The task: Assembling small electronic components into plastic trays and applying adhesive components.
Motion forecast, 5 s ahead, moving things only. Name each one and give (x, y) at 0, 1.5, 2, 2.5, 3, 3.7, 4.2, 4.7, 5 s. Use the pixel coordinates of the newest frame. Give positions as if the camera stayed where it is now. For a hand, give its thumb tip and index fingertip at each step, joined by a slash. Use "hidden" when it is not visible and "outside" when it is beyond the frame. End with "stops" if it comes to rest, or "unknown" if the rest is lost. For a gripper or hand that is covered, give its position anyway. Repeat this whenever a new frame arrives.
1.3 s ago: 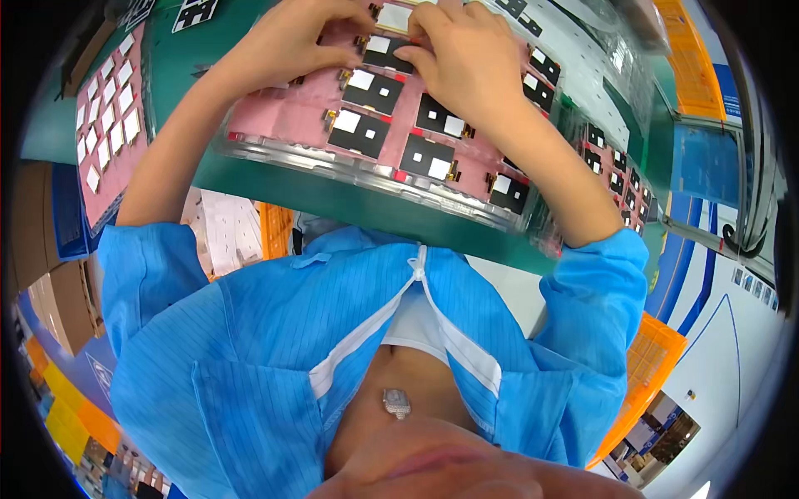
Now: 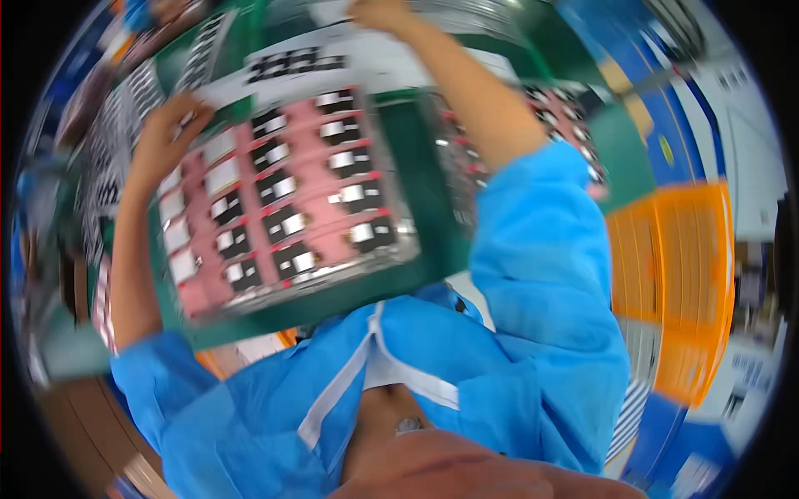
black adhesive patch: hidden (327, 28) (230, 159) (220, 171) (221, 175) (217, 180) stops
left hand: (200, 119)/(203, 111) (317, 52)/(310, 54) (200, 190)/(200, 173) (210, 199)/(204, 173) (207, 201)/(206, 172) (206, 203)/(203, 173) (206, 198)/(201, 171) (187, 140)/(192, 130) (274, 71)/(270, 66)
right hand: (343, 19)/(349, 19) (349, 25)/(349, 23) (237, 144)/(235, 137) (223, 154)/(226, 148) (225, 156)/(229, 153) (220, 164)/(225, 158) (208, 153)/(204, 137) (288, 39)/(287, 35) (309, 65)/(307, 58)

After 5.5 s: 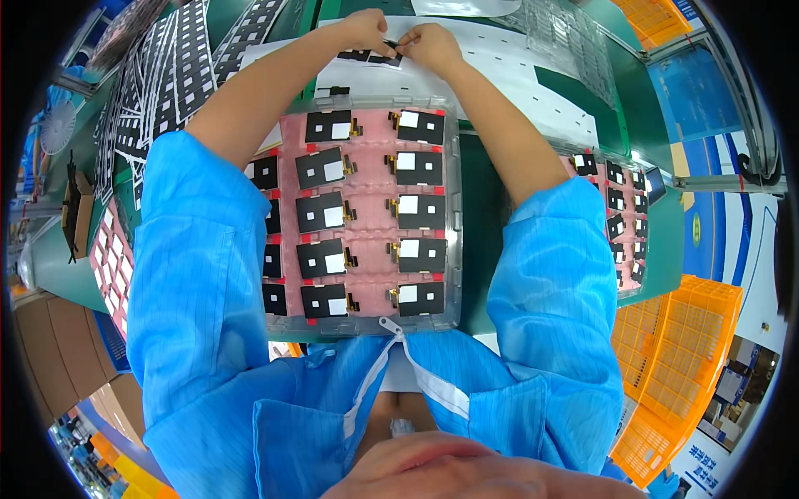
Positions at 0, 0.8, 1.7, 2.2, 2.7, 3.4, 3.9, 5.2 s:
black adhesive patch: (391, 50) (309, 89) (284, 94) (288, 97) (279, 109) (280, 107) (277, 113) (273, 127)
left hand: (392, 58)/(381, 31) (255, 115)/(258, 99) (258, 129)/(262, 110) (262, 132)/(262, 104) (260, 134)/(258, 110) unknown
right hand: (392, 55)/(395, 42) (319, 79)/(316, 68) (298, 77)/(296, 76) (302, 79)/(305, 79) (293, 89)/(295, 90) (292, 89)/(295, 91) (287, 94)/(289, 93) (343, 21)/(345, 23)

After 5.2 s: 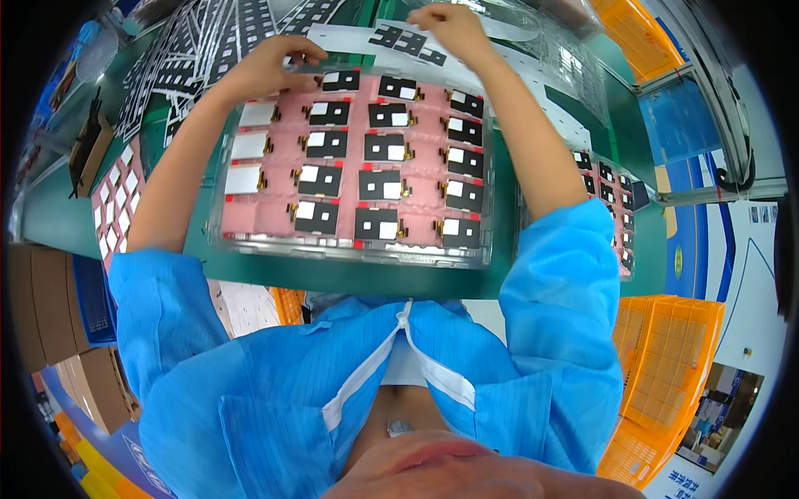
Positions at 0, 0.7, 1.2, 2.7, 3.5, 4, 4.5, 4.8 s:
black adhesive patch: (432, 56) (431, 60) (427, 59) (266, 145) (262, 163) stops
left hand: (307, 82)/(319, 59) (430, 53)/(432, 49) (423, 49)/(423, 49) (242, 182)/(242, 154) (249, 192)/(244, 156) stops
right hand: (411, 19)/(409, 22) (433, 67)/(439, 61) (430, 67)/(436, 60) (275, 137)/(277, 129) (260, 149)/(268, 147) stops

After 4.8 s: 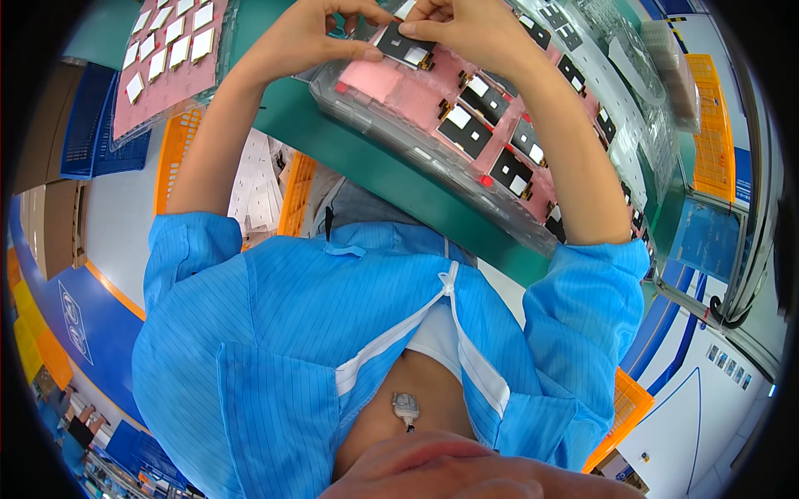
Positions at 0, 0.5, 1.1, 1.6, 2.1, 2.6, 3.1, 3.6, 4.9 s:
left hand: (376, 60)/(390, 23) (375, 59)/(382, 27) (377, 60)/(385, 26) (379, 60)/(387, 26) (372, 61)/(383, 24) (371, 65)/(382, 26) (367, 63)/(377, 26) (370, 62)/(380, 26) (335, 56)/(343, 32)
right hand: (406, 31)/(416, 36) (405, 30)/(419, 30) (407, 30)/(421, 35) (406, 32)/(418, 38) (413, 18)/(419, 25) (400, 28)/(405, 34) (396, 30)/(403, 33) (398, 29)/(408, 34) (401, 74)/(406, 53)

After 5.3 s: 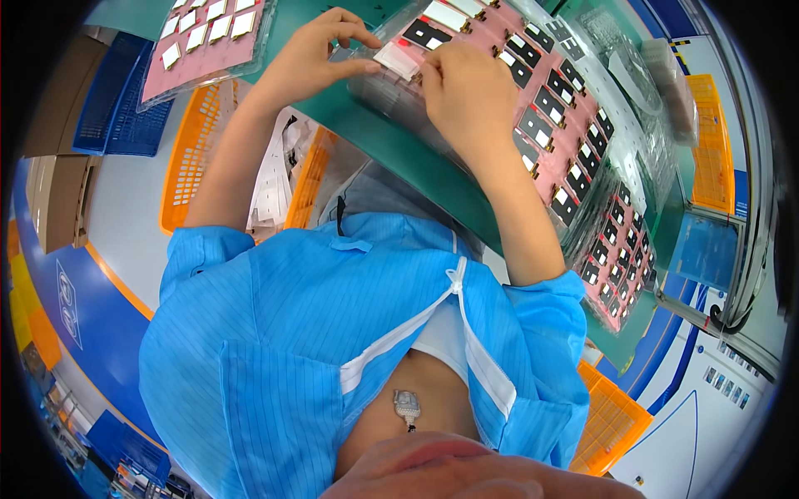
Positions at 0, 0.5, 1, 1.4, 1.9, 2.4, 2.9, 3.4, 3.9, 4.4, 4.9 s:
small white display module: hidden hidden hidden hidden (336, 57) (336, 57) (330, 58) (304, 51) (337, 22) (372, 36) (384, 37)
pink foam liner sheet: (524, 95) (533, 90) (538, 80) (539, 74) (534, 83) (529, 89) stops
left hand: (367, 67)/(373, 45) (374, 69)/(399, 43) (388, 54)/(404, 36) (417, 89)/(423, 49) (416, 133)/(426, 99) (400, 230)/(407, 220) (320, 70)/(331, 46) (288, 53)/(287, 45) (316, 26)/(327, 22) (358, 15)/outside (394, 33)/(412, 18)
right hand: (425, 69)/(431, 64) (444, 57)/(448, 59) (452, 48)/(458, 53) (453, 49)/(459, 52) (430, 62)/(438, 65) (358, 227)/(360, 219) (378, 229)/(379, 224) (380, 219)/(379, 218) stops

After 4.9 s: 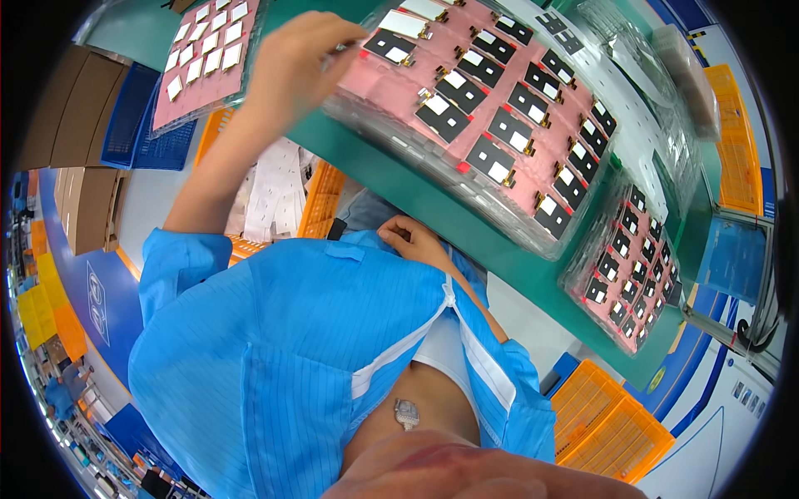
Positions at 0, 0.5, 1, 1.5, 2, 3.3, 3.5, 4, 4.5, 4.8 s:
black adhesive patch: hidden hidden hidden hidden hidden (554, 43) (554, 45) (591, 43) (606, 42) (497, 63)
small white display module: (335, 57) (368, 77) (360, 57) (363, 74) stops
left hand: (351, 50)/(364, 33) (345, 82)/(365, 52) (338, 60)/(361, 45) (350, 72)/(363, 55) (338, 46)/(342, 36) (538, 44)/(548, 28) (544, 48)/(554, 32) (545, 48)/(554, 31) outside (326, 44)/(339, 31)
right hand: (378, 233)/(379, 233) (378, 233)/(379, 232) (378, 232)/(378, 232) (379, 232)/(379, 232) (411, 265)/(405, 253) (559, 48)/(562, 46) (559, 50)/(563, 47) (591, 40)/(588, 44) (621, 50)/(615, 36) (516, 59)/(494, 34)

